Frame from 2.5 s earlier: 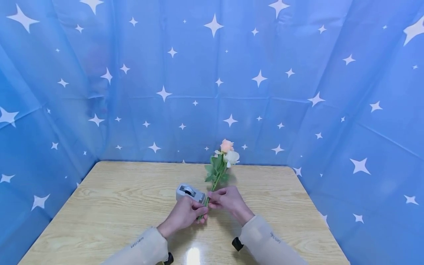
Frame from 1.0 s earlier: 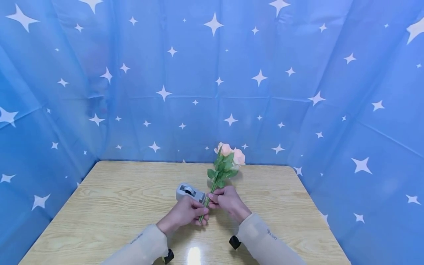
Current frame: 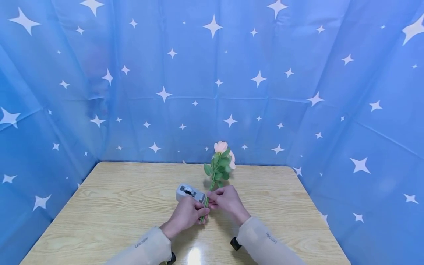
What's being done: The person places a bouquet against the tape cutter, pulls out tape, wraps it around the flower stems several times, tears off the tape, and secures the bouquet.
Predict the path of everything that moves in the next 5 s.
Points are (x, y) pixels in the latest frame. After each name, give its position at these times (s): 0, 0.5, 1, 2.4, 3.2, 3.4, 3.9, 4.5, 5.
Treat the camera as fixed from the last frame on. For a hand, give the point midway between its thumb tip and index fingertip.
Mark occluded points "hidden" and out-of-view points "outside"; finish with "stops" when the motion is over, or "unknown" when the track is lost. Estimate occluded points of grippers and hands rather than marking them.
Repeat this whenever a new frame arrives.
bouquet of pink and white roses: (217, 170) (217, 170) (218, 172) (218, 177) (217, 177) (216, 179) (218, 179) (221, 174) (224, 167)

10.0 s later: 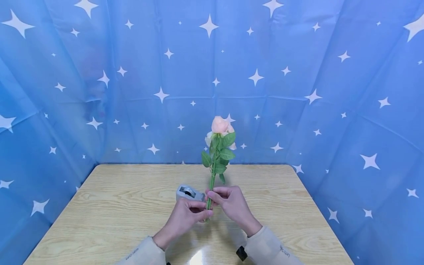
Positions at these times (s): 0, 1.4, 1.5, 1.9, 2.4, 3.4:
bouquet of pink and white roses: (217, 158) (223, 161) (225, 162) (232, 167) (243, 178) (247, 185)
left hand: (217, 212) (214, 213) (212, 213) (206, 210) (191, 202) (167, 197)
right hand: (211, 195) (219, 197) (222, 197) (234, 200) (250, 206) (257, 208)

